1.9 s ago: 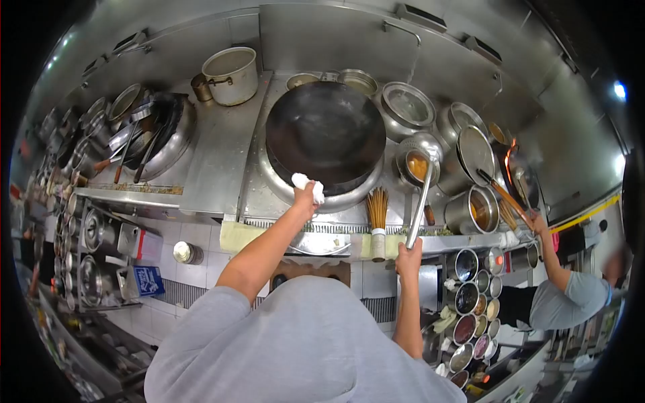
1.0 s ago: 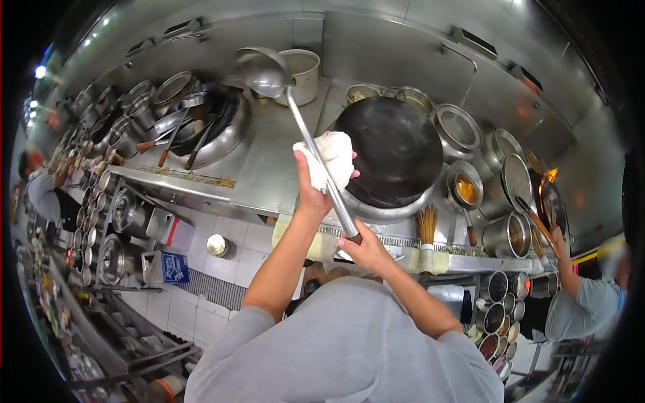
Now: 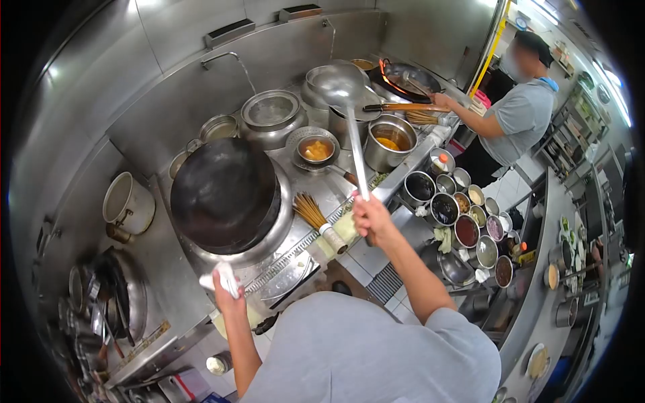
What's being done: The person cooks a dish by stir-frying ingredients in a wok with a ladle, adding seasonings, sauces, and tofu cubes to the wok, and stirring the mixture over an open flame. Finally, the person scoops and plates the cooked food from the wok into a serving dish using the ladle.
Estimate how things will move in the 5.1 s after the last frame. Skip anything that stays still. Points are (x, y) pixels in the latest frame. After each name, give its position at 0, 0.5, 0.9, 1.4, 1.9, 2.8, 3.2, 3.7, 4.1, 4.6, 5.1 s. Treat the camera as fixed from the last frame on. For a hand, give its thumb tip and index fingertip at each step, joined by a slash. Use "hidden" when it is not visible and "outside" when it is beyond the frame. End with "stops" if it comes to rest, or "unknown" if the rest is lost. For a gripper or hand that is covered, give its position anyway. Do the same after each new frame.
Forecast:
long steel ladle: (355, 136) (401, 148) (411, 140) (310, 148) (258, 201) (244, 210) (244, 210) (244, 210) (242, 205) (263, 213) (253, 221)
white cloth: (224, 279) (216, 299) (236, 297) (302, 286) (245, 330) (331, 347) (422, 349) (404, 354) (312, 349) (246, 269) (254, 265)
left hand: (213, 269)/(223, 264) (202, 296)/(209, 287) (229, 289)/(233, 281) (298, 282)/(310, 277) (238, 329)/(245, 318) (329, 340)/(334, 335) (423, 356)/(426, 338) (403, 360)/(409, 340) (320, 353)/(305, 335) (241, 278)/(239, 266) (251, 271)/(246, 261)
right hand: (356, 196)/(354, 194) (407, 159)/(410, 162) (419, 152)/(420, 159) (340, 178)/(320, 180) (260, 224)/(260, 228) (383, 317)/(380, 310) (423, 370)/(421, 369) (389, 292)/(388, 283) (277, 251)/(272, 229) (262, 266)/(266, 265) (242, 260)/(245, 267)

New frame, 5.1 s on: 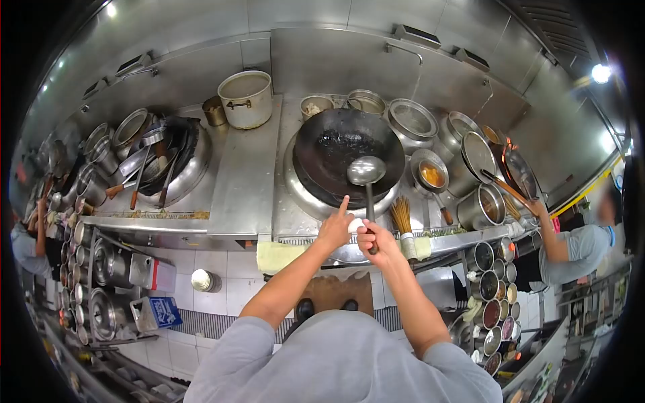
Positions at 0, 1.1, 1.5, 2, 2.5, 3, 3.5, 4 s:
long steel ladle: (369, 193) (367, 162) (374, 204) (371, 206) (370, 206) (380, 206) (358, 183) (359, 201)
white cloth: (355, 226) (355, 229) (365, 287) (392, 336) (400, 358) (394, 338) (369, 311) (394, 318)
left hand: (347, 229)/(350, 218) (348, 235)/(351, 221) (368, 283)/(377, 279) (398, 335)/(400, 325) (408, 358)/(406, 348) (403, 339)/(403, 326) (367, 305)/(375, 299) (398, 316)/(403, 305)
right hand: (365, 214)/(364, 220) (376, 211)/(386, 192) (385, 265)/(388, 254) (386, 264)/(389, 262) (390, 264)/(392, 266) (389, 250)/(390, 253) (368, 234)/(366, 233) (375, 264)/(383, 246)

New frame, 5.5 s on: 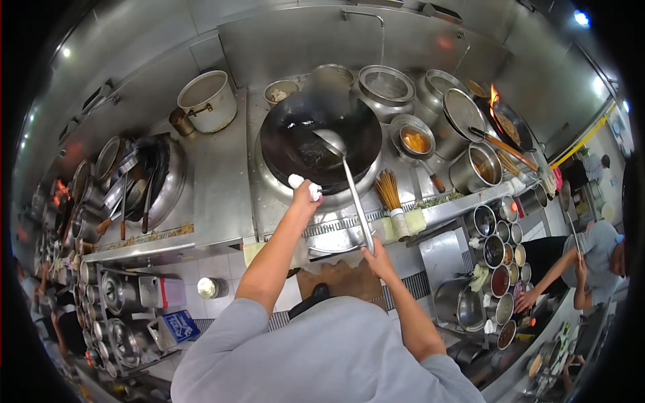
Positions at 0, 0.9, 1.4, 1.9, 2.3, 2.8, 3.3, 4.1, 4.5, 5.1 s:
black wok: (321, 139) (337, 145) (425, 143) (514, 167) (532, 152) (500, 172) (352, 184) (328, 205) (340, 227) (342, 233)
long steel ladle: (349, 176) (385, 162) (504, 195) (545, 186) (544, 152) (559, 205) (415, 218) (379, 223) (450, 312) (453, 393)
white cloth: (305, 186) (311, 184) (415, 189) (497, 195) (519, 187) (486, 215) (349, 241) (322, 266) (329, 293) outside
left hand: (310, 178)/(309, 178) (314, 172)/(314, 175) (418, 174)/(420, 178) (500, 182)/(503, 186) (521, 174)/(525, 175) (492, 206)/(493, 209) (355, 226)/(355, 232) (328, 257)/(327, 259) (329, 279)/(334, 284) outside
right hand: (364, 247)/(368, 239) (383, 228)/(386, 224) (498, 215)/(499, 221) (544, 186)/(547, 194) (536, 154)/(539, 158) (554, 221)/(558, 235) (409, 268)/(411, 254) (379, 284)/(384, 278) (422, 359)/(424, 353) outside

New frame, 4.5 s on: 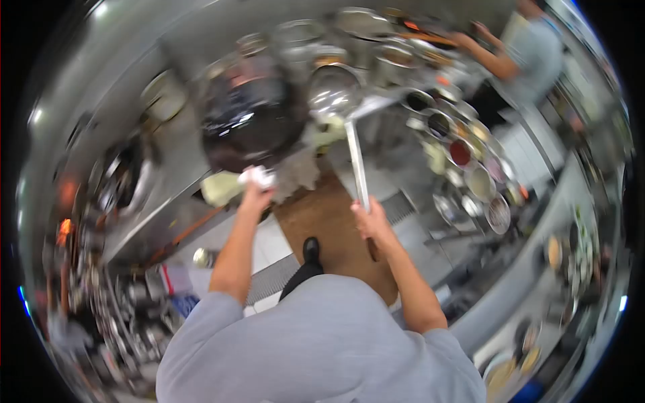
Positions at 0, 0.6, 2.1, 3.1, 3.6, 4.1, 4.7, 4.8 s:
long steel ladle: (353, 143) (444, 281) (362, 172) (460, 218) (538, 319) (533, 305) (386, 117) (329, 122)
white cloth: (258, 178) (467, 329) (241, 124) (353, 167) (472, 351) (458, 339) (296, 215) (273, 201)
steel ingredient bowl: hidden (471, 379) (248, 121) (390, 164) (467, 373) (464, 360) hidden hidden
chopped green vegetables and meat: hidden (468, 380) (264, 146) stops
left hand: (253, 164)/(259, 169) (465, 338)/(471, 331) (233, 127)/(235, 114) (372, 173)/(371, 169) (467, 365)/(472, 357) (465, 347)/(463, 340) (286, 202)/(299, 203) (255, 192)/(273, 189)
right hand: (350, 208)/(352, 203) (409, 330)/(413, 320) (362, 237)/(365, 219) (430, 287)/(437, 278) (478, 370)/(484, 364) (476, 358)/(482, 351) (383, 208)/(384, 185) (348, 194)/(349, 175)

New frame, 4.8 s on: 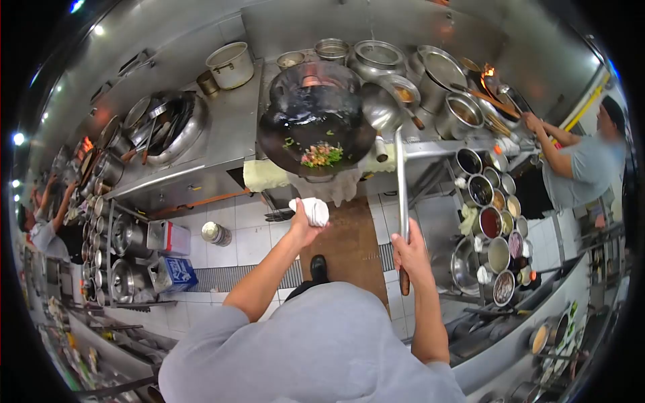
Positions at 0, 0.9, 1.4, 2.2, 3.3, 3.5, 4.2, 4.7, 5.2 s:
black wok: (316, 131) (313, 83) stops
long steel ladle: (400, 161) (347, 99) (331, 83) (317, 72) (326, 75) (347, 75) (470, 105) (442, 71) (325, 74)
white cloth: (312, 211) (298, 111) (277, 133) (240, 164) (258, 154) (259, 156) (281, 144) (275, 155) (256, 154)
chopped green vegetables and meat: (321, 155) (305, 95) (313, 74) (311, 87) (313, 85) (311, 86) (315, 85) (315, 85) (310, 91)
left hand: (299, 195)/(317, 199) (301, 104)/(301, 104) (278, 124)/(279, 126) (238, 156)/(243, 157) (259, 145)/(261, 148) (261, 148)/(261, 150) (284, 133)/(284, 137) (277, 146)/(276, 148) (258, 146)/(260, 147)
right hand: (394, 234)/(399, 216) (384, 129)/(378, 110) (362, 105)/(357, 93) (335, 91)/(333, 79) (346, 100)/(346, 86) (368, 103)/(367, 86) (467, 117)/(468, 119) (436, 103)/(440, 103) (340, 89)/(338, 79)

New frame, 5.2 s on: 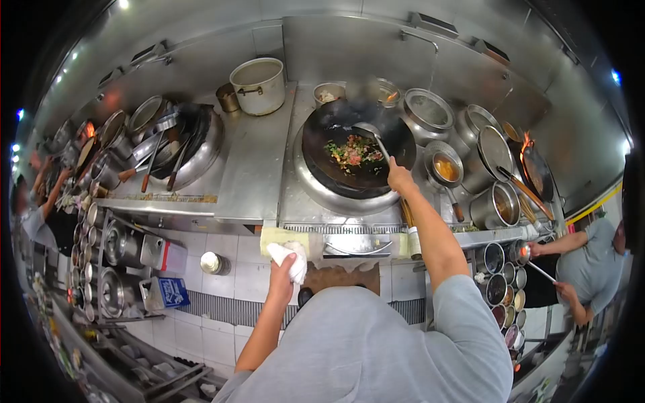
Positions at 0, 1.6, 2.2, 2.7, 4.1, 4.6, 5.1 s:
long steel ladle: (380, 145) (401, 161) (528, 214) (510, 213) (360, 162) (387, 157) (387, 160)
white cloth: (289, 259) (312, 266) (391, 273) (393, 274) (258, 273) (267, 263) (271, 278)
left hand: (294, 252)/(294, 246) (319, 266)/(318, 256) (391, 280)/(389, 260) (392, 279)/(390, 262) (266, 270)/(259, 263) (276, 264)/(267, 255) (278, 277)/(268, 267)
right hand: (394, 172)/(394, 156) (410, 198)/(417, 177) (523, 228)/(525, 223) (517, 219)/(516, 220) (379, 186)/(378, 165) (399, 185)/(401, 167) (387, 172)/(388, 172)

